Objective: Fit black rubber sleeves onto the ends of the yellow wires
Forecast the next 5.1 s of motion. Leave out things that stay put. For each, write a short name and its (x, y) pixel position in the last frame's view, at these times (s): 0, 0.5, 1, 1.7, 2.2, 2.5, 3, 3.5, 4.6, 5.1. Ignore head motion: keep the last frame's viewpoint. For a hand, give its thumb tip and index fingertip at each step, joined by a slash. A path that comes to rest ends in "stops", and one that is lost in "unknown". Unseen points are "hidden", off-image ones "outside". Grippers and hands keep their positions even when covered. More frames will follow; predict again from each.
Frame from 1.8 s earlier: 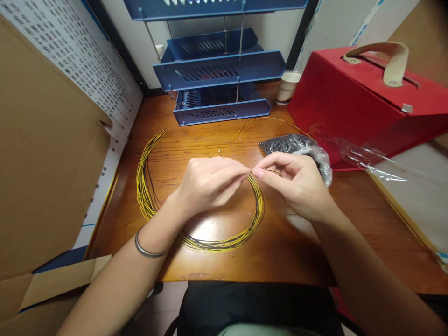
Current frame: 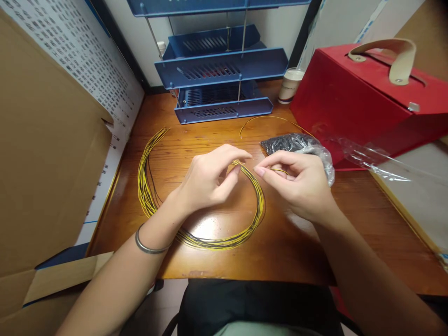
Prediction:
single yellow wire: (299, 127) (299, 127) (328, 191) (329, 191) (331, 194) (339, 209) (342, 216) (337, 215) (340, 195) (340, 196)
left hand: (240, 169)/(251, 161) (247, 172)/(249, 173) (247, 169)/(247, 171) (246, 174)/(252, 167) (248, 170)/(247, 170) (275, 168)/(270, 172) (310, 181)/(304, 177) (309, 179)/(308, 179) (246, 168)/(247, 165) (248, 167)/(252, 165)
right hand: (258, 170)/(257, 175) (257, 170)/(255, 176) (256, 168)/(255, 174) (256, 169)/(255, 175) (256, 169)/(254, 174) (301, 156)/(299, 159) (353, 144)/(353, 145) (343, 148)/(343, 150) (261, 171)/(260, 175) (261, 173)/(262, 178)

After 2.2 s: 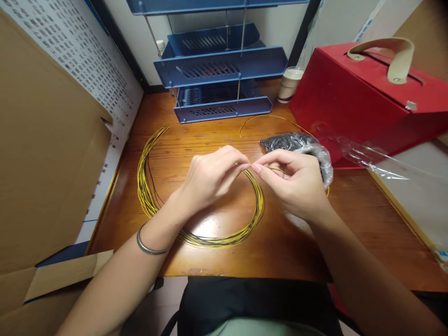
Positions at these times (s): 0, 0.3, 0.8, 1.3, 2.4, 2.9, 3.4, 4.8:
single yellow wire: (328, 191) (336, 207) (340, 214) (334, 213) (338, 193) stops
black rubber sleeve: hidden hidden hidden hidden (242, 162) (247, 163) (248, 164) (250, 167)
left hand: (246, 168)/(246, 168) (274, 167)/(269, 170) (308, 179)/(303, 175) (308, 178)/(307, 178) (245, 166)/(246, 163) (247, 165)/(251, 163) (248, 167)/(252, 165) (253, 172)/(256, 170)
right hand: (255, 167)/(253, 172) (300, 154)/(298, 157) (351, 143)/(351, 143) (341, 147)/(341, 149) (260, 169)/(259, 174) (260, 171)/(261, 177) (260, 171)/(260, 177) (257, 169)/(262, 173)

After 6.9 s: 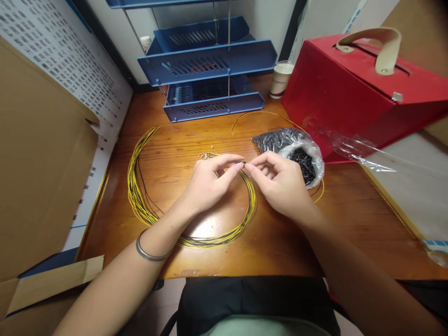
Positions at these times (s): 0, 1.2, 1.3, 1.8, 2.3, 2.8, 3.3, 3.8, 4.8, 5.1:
single yellow wire: (323, 189) (269, 171) (269, 171) (269, 162) (268, 159) (264, 154) (241, 198) (253, 201) (256, 194) (249, 189)
black rubber sleeve: (242, 163) (243, 165) (242, 165) (221, 155) (213, 147) (196, 142) (204, 154) (228, 178) (229, 187) (230, 183)
left hand: (243, 167)/(246, 164) (242, 160)/(243, 168) (241, 158)/(239, 169) (220, 140)/(218, 152) (210, 136)/(211, 146) (192, 132)/(191, 143) (205, 142)/(204, 153) (232, 165)/(225, 179) (213, 156)/(210, 170) (208, 152)/(204, 169)
right hand: (247, 167)/(248, 172) (243, 171)/(243, 170) (242, 173)/(242, 170) (253, 166)/(255, 160) (267, 157)/(261, 153) (266, 155)/(267, 151) (223, 209)/(219, 171) (227, 186)/(227, 189) (232, 193)/(229, 197) (231, 187)/(229, 189)

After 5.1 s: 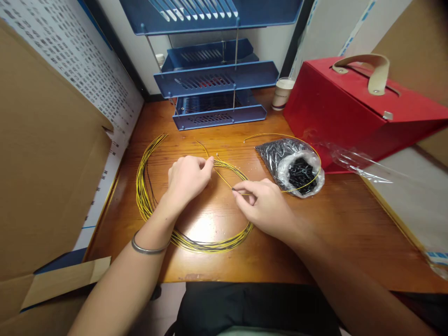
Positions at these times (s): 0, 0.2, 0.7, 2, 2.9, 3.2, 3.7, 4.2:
single yellow wire: (252, 195) (252, 195) (246, 198) (231, 183) (231, 173) (233, 181) (223, 192) (219, 203)
black rubber sleeve: (234, 189) (234, 184) (234, 194) (238, 186) (241, 173) (249, 172) (250, 173) (259, 168)
left hand: (214, 159)/(209, 175) (230, 166)/(222, 184) (210, 162)/(199, 176) (221, 170)/(211, 183) (231, 172)/(230, 180) (228, 184)/(225, 191) (242, 191)/(227, 204) (241, 203)/(225, 212)
right hand: (236, 193)/(233, 195) (236, 189)/(232, 189) (236, 197)/(238, 203) (240, 188)/(239, 192) (233, 178)/(232, 184) (243, 170)/(242, 175) (239, 174)/(240, 178) (248, 167)/(248, 172)

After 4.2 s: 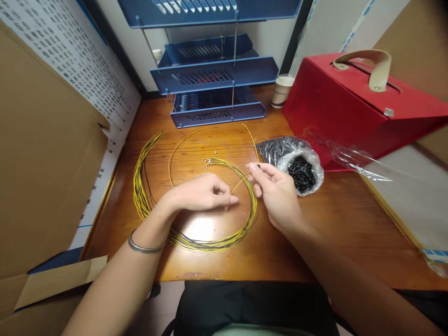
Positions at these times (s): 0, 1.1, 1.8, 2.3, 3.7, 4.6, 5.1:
single yellow wire: (217, 202) (206, 213) (208, 219) (207, 219) (205, 221) stops
left hand: (240, 202)/(223, 211) (245, 194)/(224, 209) (248, 191)/(225, 204) (245, 181)/(238, 190) (243, 184)/(240, 192) (247, 183)/(244, 194) (244, 181)/(241, 190)

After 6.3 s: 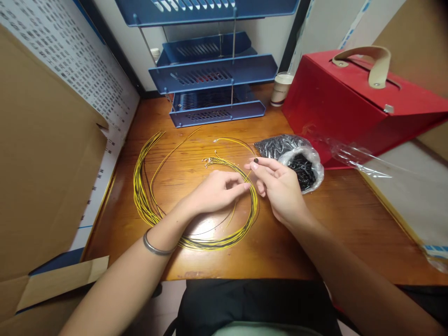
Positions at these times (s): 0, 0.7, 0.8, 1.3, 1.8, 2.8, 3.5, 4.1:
single yellow wire: (204, 232) (208, 242) (209, 245) (211, 254) stops
left hand: (250, 186)/(242, 197) (252, 183)/(246, 196) (251, 186)/(245, 199) (249, 177)/(248, 189) (248, 181)/(245, 194) (251, 177)/(252, 189) (247, 185)/(247, 196) (248, 183)/(248, 192)

